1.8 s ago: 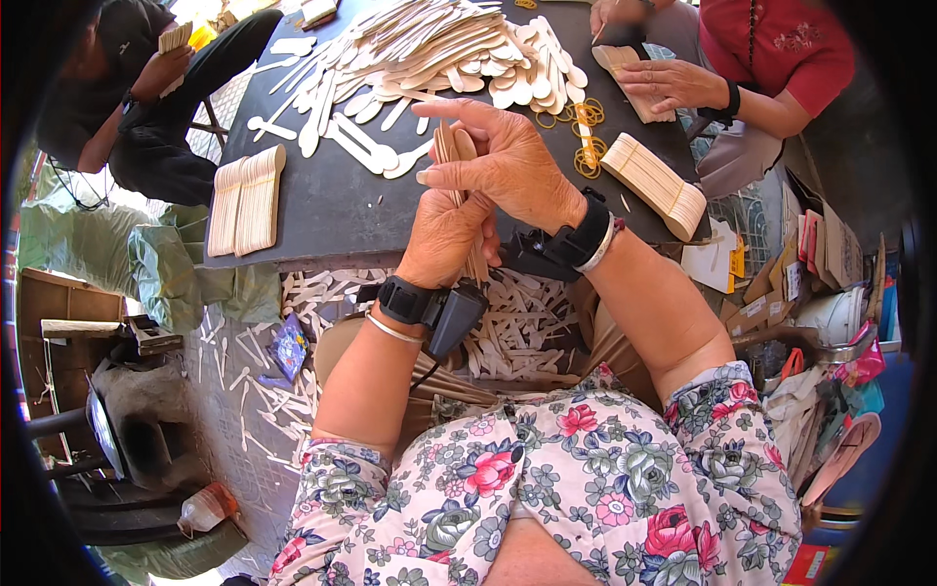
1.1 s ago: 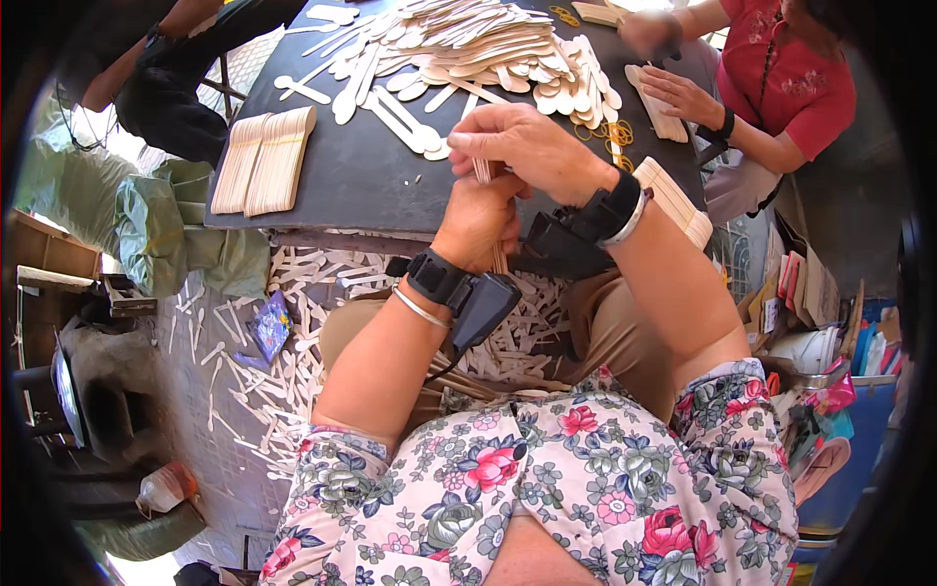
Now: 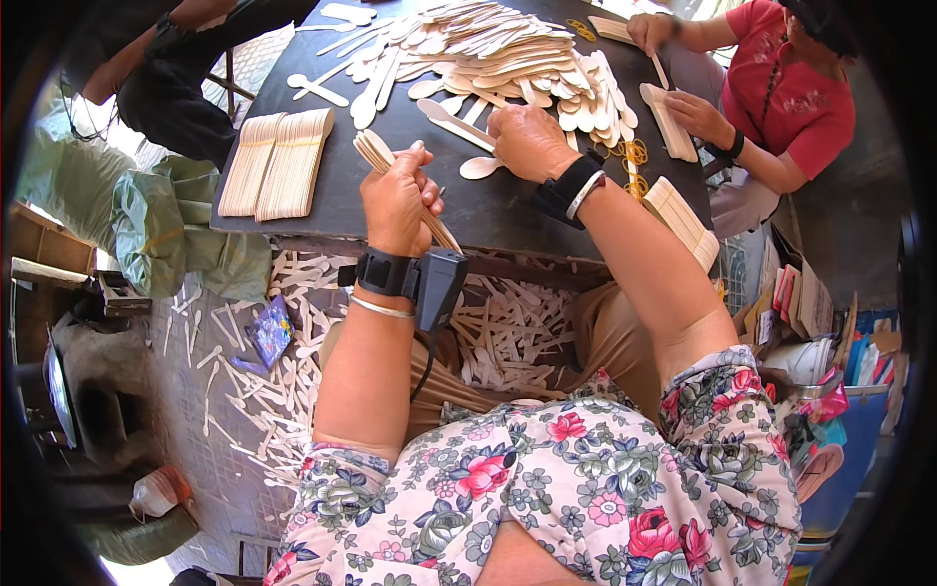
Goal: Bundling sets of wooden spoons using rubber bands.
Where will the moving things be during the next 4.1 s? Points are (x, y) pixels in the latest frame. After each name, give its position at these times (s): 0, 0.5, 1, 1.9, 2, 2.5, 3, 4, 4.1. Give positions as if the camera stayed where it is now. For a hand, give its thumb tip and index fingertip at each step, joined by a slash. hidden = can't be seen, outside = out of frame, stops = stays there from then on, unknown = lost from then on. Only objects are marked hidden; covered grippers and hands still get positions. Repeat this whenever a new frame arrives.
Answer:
loose stack of wooden spoons: (404, 190) (411, 182) (401, 188) (469, 171) (474, 168) (431, 155) (426, 175) (414, 179) (409, 176)
wooden spoon: (457, 125) (436, 163) hidden hidden hidden hidden hidden hidden hidden
wooden spoon: (405, 136) (405, 136) (461, 139) (478, 156) (480, 154) hidden hidden hidden hidden
wooden spoon: (485, 167) (485, 167) (485, 167) (482, 167) (482, 167) (481, 167) (475, 156) (483, 137) (481, 133)
left hand: (423, 146)/(425, 162) (425, 129)/(432, 143) (395, 135)/(404, 175) (477, 182)/(469, 178) (483, 173)/(474, 174) (454, 146)/(455, 164) (447, 156)/(450, 166) (435, 141)/(432, 142) (433, 141)/(425, 130)
right hand: (502, 141)/(500, 137) (478, 179)/(475, 193) (506, 169)/(506, 166) (493, 142)/(474, 149) (497, 137)/(476, 142) (516, 165)/(511, 151) (510, 168)/(513, 170) (526, 137)/(522, 137) (532, 135)/(521, 130)

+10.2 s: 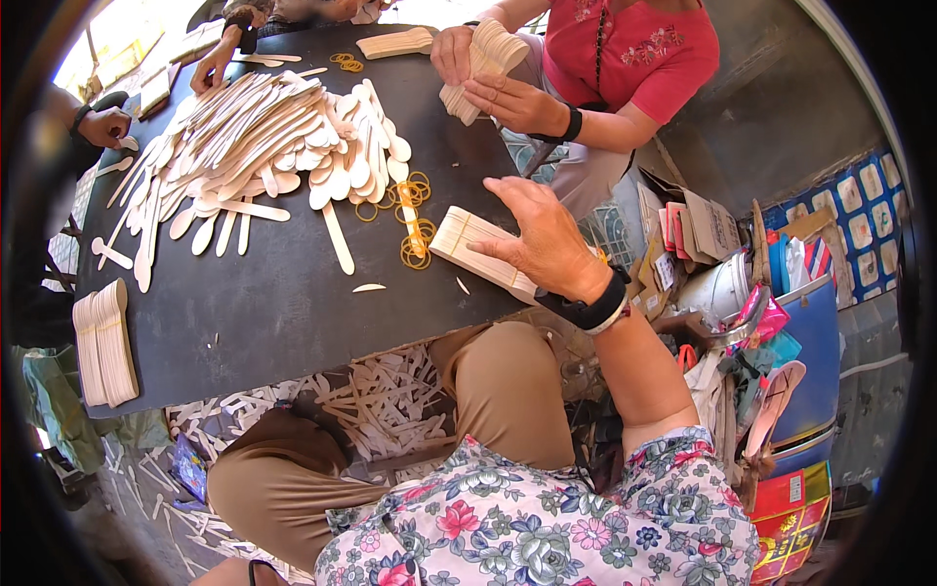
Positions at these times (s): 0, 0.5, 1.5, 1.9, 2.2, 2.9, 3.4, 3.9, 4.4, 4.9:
loose stack of wooden spoons: hidden hidden (215, 325) (216, 329) (213, 328) (219, 327) (219, 324) (241, 325) (290, 323) (272, 325)
rubber-banded bundle of wooden spoons: (483, 252) (479, 248) (476, 222) stops
wooden spoon: (408, 209) (408, 209) (408, 209) (408, 209) (408, 209) (407, 244) (427, 222) (364, 211) (258, 352) hidden
yellow rubber bands: (413, 220) (413, 220) (413, 220) (413, 220) (413, 220) (413, 220) (413, 220) (413, 220) (425, 256) (434, 282)
right hand: (480, 246)/(493, 186) (487, 278)/(492, 219) (405, 258)/(402, 222) (409, 197)/(420, 184) (407, 182)/(421, 177) (417, 191)/(427, 178) (419, 171)/(428, 167) (398, 129)/(406, 132) (309, 232)/(303, 231) (398, 230)/(376, 219)

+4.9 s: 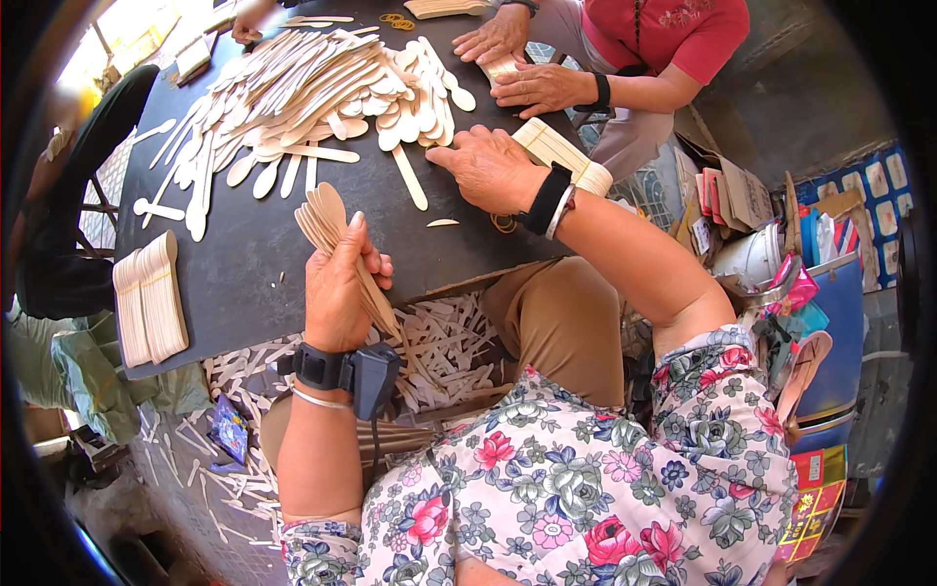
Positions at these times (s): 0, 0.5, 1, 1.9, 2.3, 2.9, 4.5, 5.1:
loose stack of wooden spoons: (346, 256) (338, 253) (335, 252) (330, 249) (315, 256) stops
wooden spoon: (407, 173) (407, 173) (407, 173) (407, 173) (401, 153) (350, 211) (311, 251) hidden
wooden spoon: hidden hidden hidden hidden hidden hidden (373, 161) (373, 184)
yellow rubber bands: (502, 220) (500, 190) (502, 193) (521, 184) (532, 179) stops
left hand: (357, 218)/(366, 251) (353, 218)/(359, 247) (351, 218)/(357, 247) (344, 212)/(354, 240) (320, 209)/(328, 242) (323, 216)/(332, 221) (313, 222)/(329, 238) (324, 222)/(337, 228)
right hand: (465, 171)/(442, 161) (528, 175)/(510, 173) (517, 177)/(500, 165) (503, 199)/(493, 183) (416, 187)/(424, 185) (400, 239)/(395, 233) (397, 162)/(397, 160) (370, 181)/(365, 182)

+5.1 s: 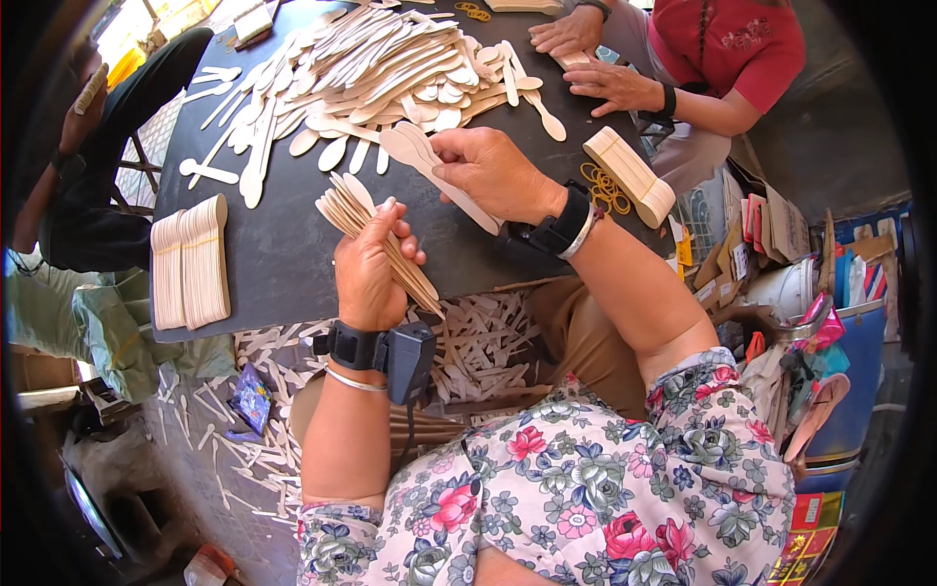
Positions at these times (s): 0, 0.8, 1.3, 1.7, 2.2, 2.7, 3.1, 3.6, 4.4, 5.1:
loose stack of wooden spoons: (378, 242) (364, 233) (337, 230) (275, 233) (410, 212) (389, 203) (322, 220) (419, 222) (291, 227) (299, 240)
wooden spoon: (444, 173) (393, 205) (360, 199) (291, 201) hidden hidden hidden hidden hidden hidden
wooden spoon: (436, 179) (445, 233) (432, 170) (423, 169) (450, 180) (411, 158) hidden hidden hidden hidden
wooden spoon: hidden hidden hidden (517, 210) (517, 210) (517, 210) (463, 184) (452, 186) hidden hidden
small wood splinter: (517, 241) (517, 241) (517, 241) (517, 241) (517, 241) (517, 241) (517, 241) (517, 241) (455, 291) hidden
left hand: (391, 205)/(403, 212) (374, 201)/(391, 181) (344, 200)/(353, 174) (254, 199)/(280, 184) (397, 208)/(389, 188) (397, 215)/(386, 204) (349, 199)/(348, 198) (407, 228)/(404, 190) (310, 195)/(316, 211) (314, 205)/(314, 203)
right hand: (442, 169)/(436, 169) (423, 231)/(398, 188) (425, 236)/(412, 213) (458, 193)/(450, 191) (430, 204)/(421, 200) (448, 176)/(417, 158) (500, 203)/(507, 200) (467, 199)/(456, 193) (448, 277)/(463, 279) (409, 148)/(413, 149)

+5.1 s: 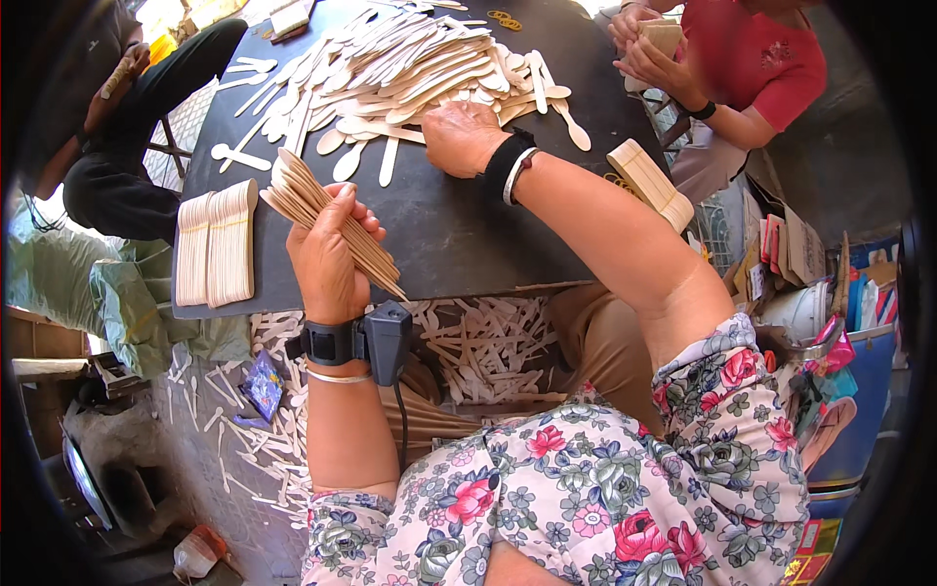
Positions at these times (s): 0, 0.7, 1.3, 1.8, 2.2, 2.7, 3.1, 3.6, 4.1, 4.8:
loose stack of wooden spoons: (331, 223) (339, 223) (348, 227) (346, 229) (356, 214) (383, 210) (383, 220) (370, 219) (354, 215) (317, 229)
wooden spoon: hidden (405, 161) (414, 163) (459, 166) (449, 208) (436, 195) (415, 193) (404, 194) (427, 217) hidden
wooden spoon: hidden (463, 179) (435, 183) (460, 173) stops
left hand: (349, 190)/(349, 189) (350, 191)/(354, 191) (360, 194)/(368, 194) (357, 193)/(367, 191) (393, 189)/(388, 190) (421, 196)/(423, 201) (411, 198)/(415, 206) (399, 197)/(404, 205) (401, 191)/(397, 192) (327, 184)/(337, 188)
right hand: (442, 144)/(446, 145) (501, 184)/(505, 180) (475, 206)/(480, 197) (505, 179)/(501, 180) (471, 220)/(466, 228) (453, 204)/(462, 208) (441, 217)/(447, 214) (429, 204)/(435, 203) (425, 211)/(421, 229) (470, 202)/(480, 198)

